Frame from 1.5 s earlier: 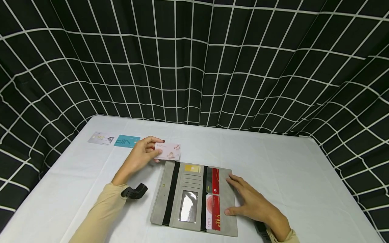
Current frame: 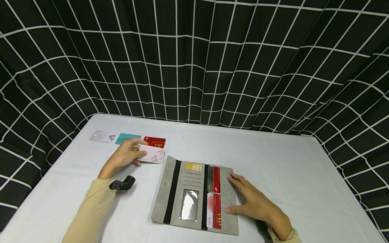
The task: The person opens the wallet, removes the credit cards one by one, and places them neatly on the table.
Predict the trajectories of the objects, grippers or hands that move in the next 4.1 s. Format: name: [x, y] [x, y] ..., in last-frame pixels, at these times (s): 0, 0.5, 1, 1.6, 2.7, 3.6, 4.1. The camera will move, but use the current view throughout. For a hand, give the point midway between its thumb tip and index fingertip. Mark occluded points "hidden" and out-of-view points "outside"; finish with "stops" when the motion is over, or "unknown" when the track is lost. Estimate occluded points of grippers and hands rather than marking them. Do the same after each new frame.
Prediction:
left hand: [151, 149] [147, 152] [146, 152] [146, 152] [154, 151] [167, 154] [178, 159]

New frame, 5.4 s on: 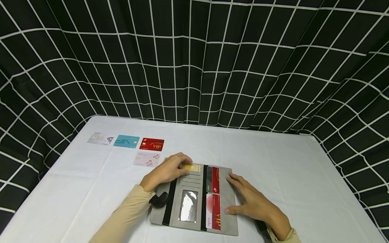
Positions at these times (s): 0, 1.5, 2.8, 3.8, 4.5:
yellow card: [193, 168] [194, 168] [194, 165] [194, 163] [193, 159]
left hand: [194, 168] [196, 167] [200, 163] [199, 159] [200, 150]

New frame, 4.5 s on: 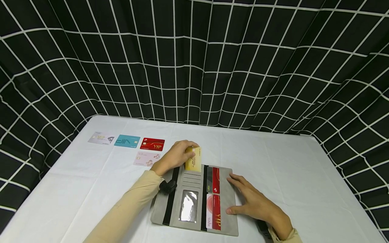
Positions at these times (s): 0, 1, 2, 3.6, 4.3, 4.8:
yellow card: [193, 159] [192, 158] [183, 162] [145, 145] [128, 147] [124, 151]
left hand: [201, 150] [194, 149] [182, 158] [143, 141] [127, 143] [122, 145]

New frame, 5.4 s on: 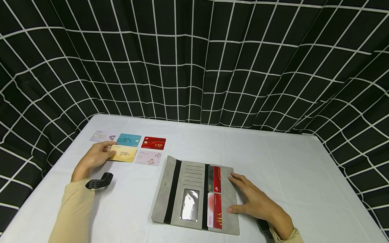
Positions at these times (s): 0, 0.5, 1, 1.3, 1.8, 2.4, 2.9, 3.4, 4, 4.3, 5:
left hand: [120, 148] [118, 150] [117, 149] [117, 149] [119, 148] [128, 143] [138, 143] [151, 144] [169, 152] [176, 157] [192, 172]

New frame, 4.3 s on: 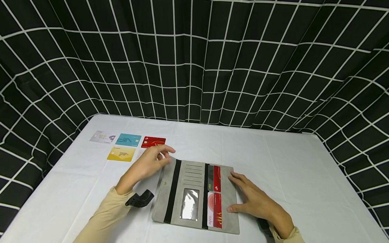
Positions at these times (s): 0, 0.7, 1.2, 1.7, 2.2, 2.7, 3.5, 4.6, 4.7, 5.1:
left hand: [176, 157] [192, 171] [198, 179] [207, 189] [213, 196] [213, 197] [215, 199] [209, 199] [209, 199] [206, 199]

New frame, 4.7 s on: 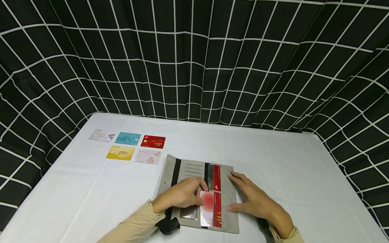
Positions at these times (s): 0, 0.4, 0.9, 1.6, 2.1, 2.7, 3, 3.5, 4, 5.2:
pink card with red circles: [207, 209] [206, 209] [205, 209] [203, 210] [201, 212] [199, 214] [195, 214] [195, 204] [189, 190] [165, 161]
left hand: [208, 199] [206, 199] [205, 199] [204, 199] [207, 200] [203, 205] [199, 207] [197, 196] [190, 185] [164, 156]

